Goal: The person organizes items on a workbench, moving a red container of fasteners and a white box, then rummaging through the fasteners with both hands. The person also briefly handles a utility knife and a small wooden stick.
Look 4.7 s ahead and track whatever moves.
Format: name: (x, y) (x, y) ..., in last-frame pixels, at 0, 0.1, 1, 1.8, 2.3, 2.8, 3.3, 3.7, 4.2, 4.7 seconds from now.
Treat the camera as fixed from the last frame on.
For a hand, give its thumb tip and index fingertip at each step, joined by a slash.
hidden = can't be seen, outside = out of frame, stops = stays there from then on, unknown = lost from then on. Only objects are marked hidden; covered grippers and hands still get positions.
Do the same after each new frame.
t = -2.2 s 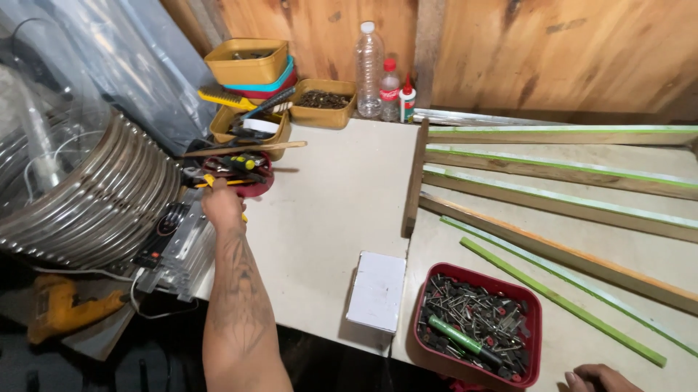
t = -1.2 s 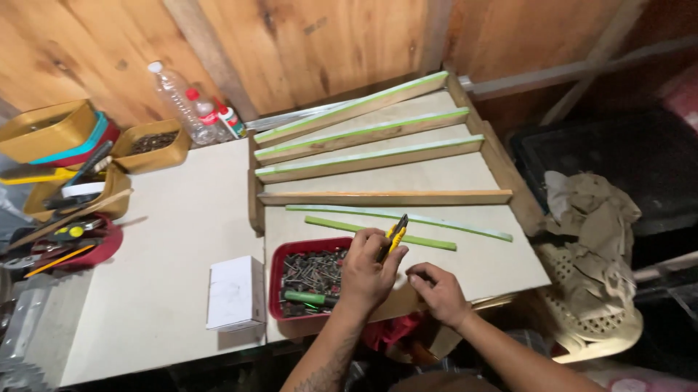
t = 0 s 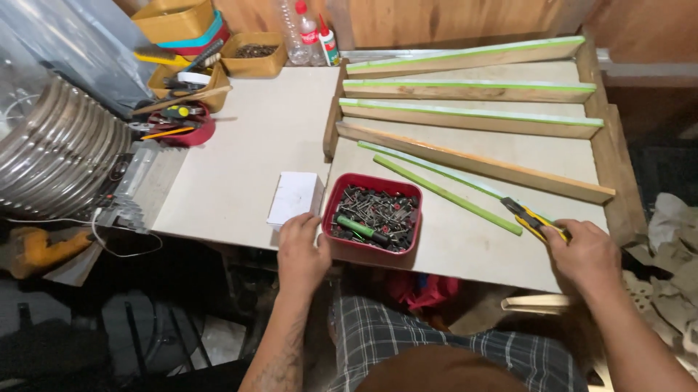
green-handled tool: (357, 228) (359, 231) (195, 129) (159, 125) stops
red square container of fasteners: (373, 216) (373, 216) (373, 216) (373, 216) (373, 216) (373, 216) (392, 227) stops
left hand: (325, 239)/(323, 220) (332, 242)/(346, 215) (203, 131)/(192, 124) (173, 135)/(167, 126) (246, 183)/(244, 182) (325, 227)/(286, 207) (316, 232)/(277, 209) (357, 222)/(350, 211) (414, 243)/(409, 222) (406, 239)/(403, 221)
right hand: (546, 231)/(556, 226) (546, 232)/(557, 225) (450, 252)/(455, 241) (443, 252)/(450, 245) (447, 254)/(451, 246) (404, 275)/(404, 241) (433, 268)/(434, 243) (436, 273)/(436, 240) stops

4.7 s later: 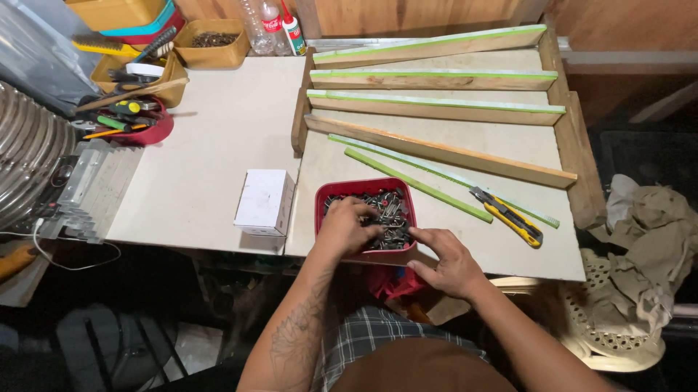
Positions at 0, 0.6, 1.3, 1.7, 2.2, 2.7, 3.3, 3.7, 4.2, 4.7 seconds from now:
left hand: (378, 232)/(374, 214) (309, 201)/(314, 191) (296, 196)/(305, 193) (356, 228)/(358, 211) (345, 211)/(345, 198) (360, 221)/(357, 208) (358, 218)/(348, 206) (354, 214)/(342, 204) (345, 213)/(333, 200) (357, 221)/(348, 202)
right hand: (411, 263)/(409, 229) (410, 262)/(407, 229) (411, 261)/(407, 229) (411, 262)/(408, 229) (401, 236)/(400, 214) (368, 223)/(364, 213) (370, 221)/(366, 211) (370, 219)/(367, 210) (371, 224)/(368, 203) (372, 219)/(368, 213)

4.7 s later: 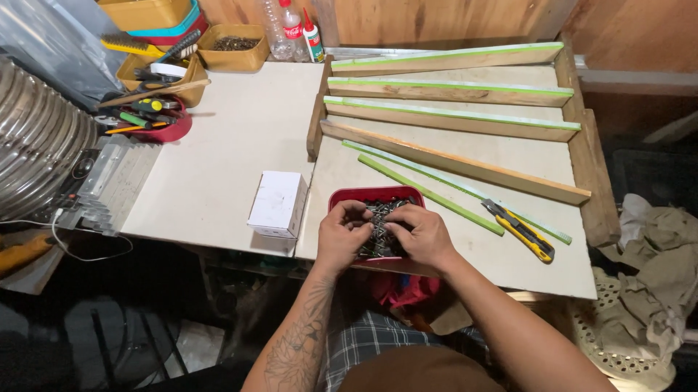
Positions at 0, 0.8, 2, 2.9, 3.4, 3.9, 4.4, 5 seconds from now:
left hand: (372, 226)/(363, 207) (373, 227)/(363, 208) (378, 226)/(370, 209) (382, 229)/(376, 216) (381, 227)/(374, 213) (374, 224)/(367, 211) (356, 209)/(349, 203) (364, 216)/(352, 200)
right hand: (388, 226)/(384, 219) (387, 222)/(385, 216) (391, 217)/(388, 221) (389, 217)/(393, 231) (388, 228)/(382, 214) stops

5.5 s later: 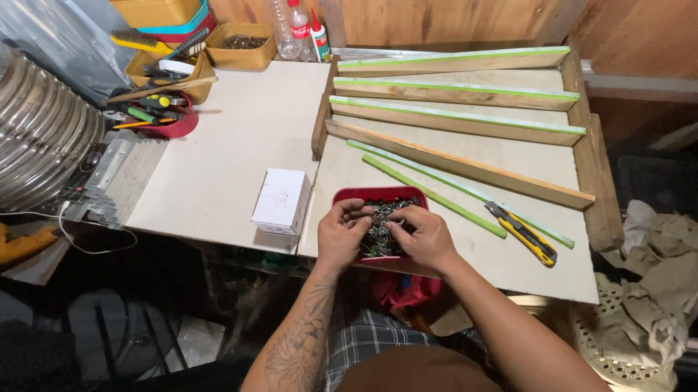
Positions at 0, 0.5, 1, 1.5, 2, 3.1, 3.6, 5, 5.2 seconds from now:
left hand: (369, 220)/(360, 202) (332, 209)/(328, 197) (360, 232)/(366, 217) (404, 257)/(409, 227) (360, 231)/(366, 221) (381, 203)/(381, 201) (377, 212)/(373, 206) (385, 217)/(385, 207) (377, 209)/(376, 204)
right hand: (391, 224)/(387, 215) (425, 215)/(428, 205) (424, 238)/(429, 228) (430, 239)/(427, 229) (428, 241)/(425, 231) (428, 239)/(426, 229) (397, 221)/(402, 204) (384, 231)/(385, 217) (388, 227)/(388, 213)

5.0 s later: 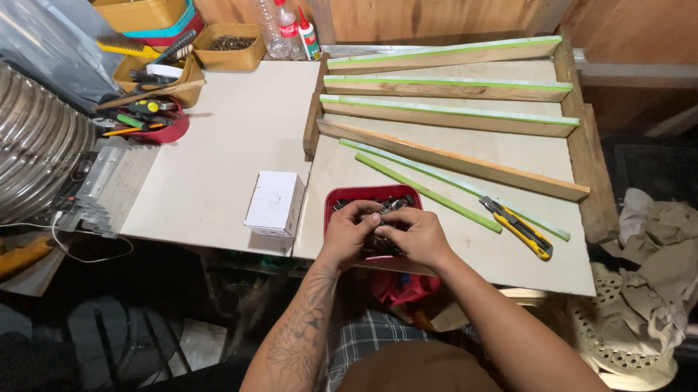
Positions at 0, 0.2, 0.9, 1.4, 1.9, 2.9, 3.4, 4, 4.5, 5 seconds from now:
left hand: (379, 216)/(379, 206) (372, 208)/(370, 203) (353, 202)/(353, 198) (399, 224)/(407, 210) (377, 240)/(375, 226) (380, 245)/(387, 228) (357, 246)/(362, 233) (354, 241)/(358, 226) (355, 238)/(354, 222) (357, 239)/(354, 220)
right hand: (379, 230)/(380, 216) (382, 226)/(382, 212) (414, 202)/(411, 198) (431, 233)/(429, 231) (422, 239)/(422, 236) (422, 240)/(423, 236) (421, 241)/(420, 236) (421, 235)/(414, 230) (432, 233)/(429, 221) (441, 255)/(437, 218)

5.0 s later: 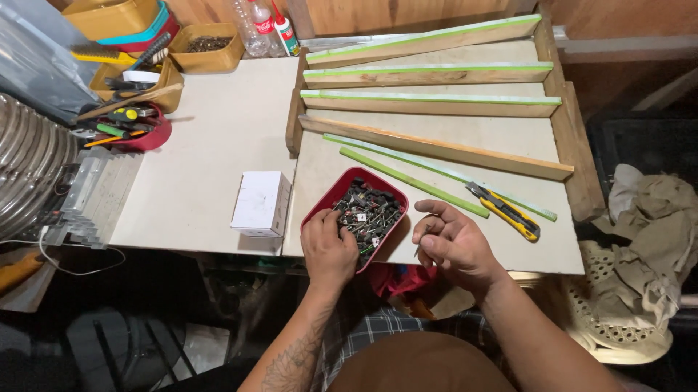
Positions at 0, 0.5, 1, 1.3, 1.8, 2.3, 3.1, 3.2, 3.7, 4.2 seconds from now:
left hand: (344, 232)/(339, 214) (342, 231)/(340, 214) (352, 224)/(351, 207) (394, 222)/(394, 197) (356, 234)/(358, 222) (349, 238)/(343, 234) (365, 241)/(368, 226) (360, 245)/(364, 232) (372, 246)/(369, 236) (366, 218)/(361, 201)
right hand: (423, 242)/(418, 206) (408, 231)/(407, 197) (396, 221)/(399, 207) (400, 220)/(403, 205) (403, 219)/(405, 207) (401, 219)/(404, 207) (401, 217)/(404, 204) (400, 215)/(401, 202) (389, 187)/(394, 175) (393, 233)/(395, 212)

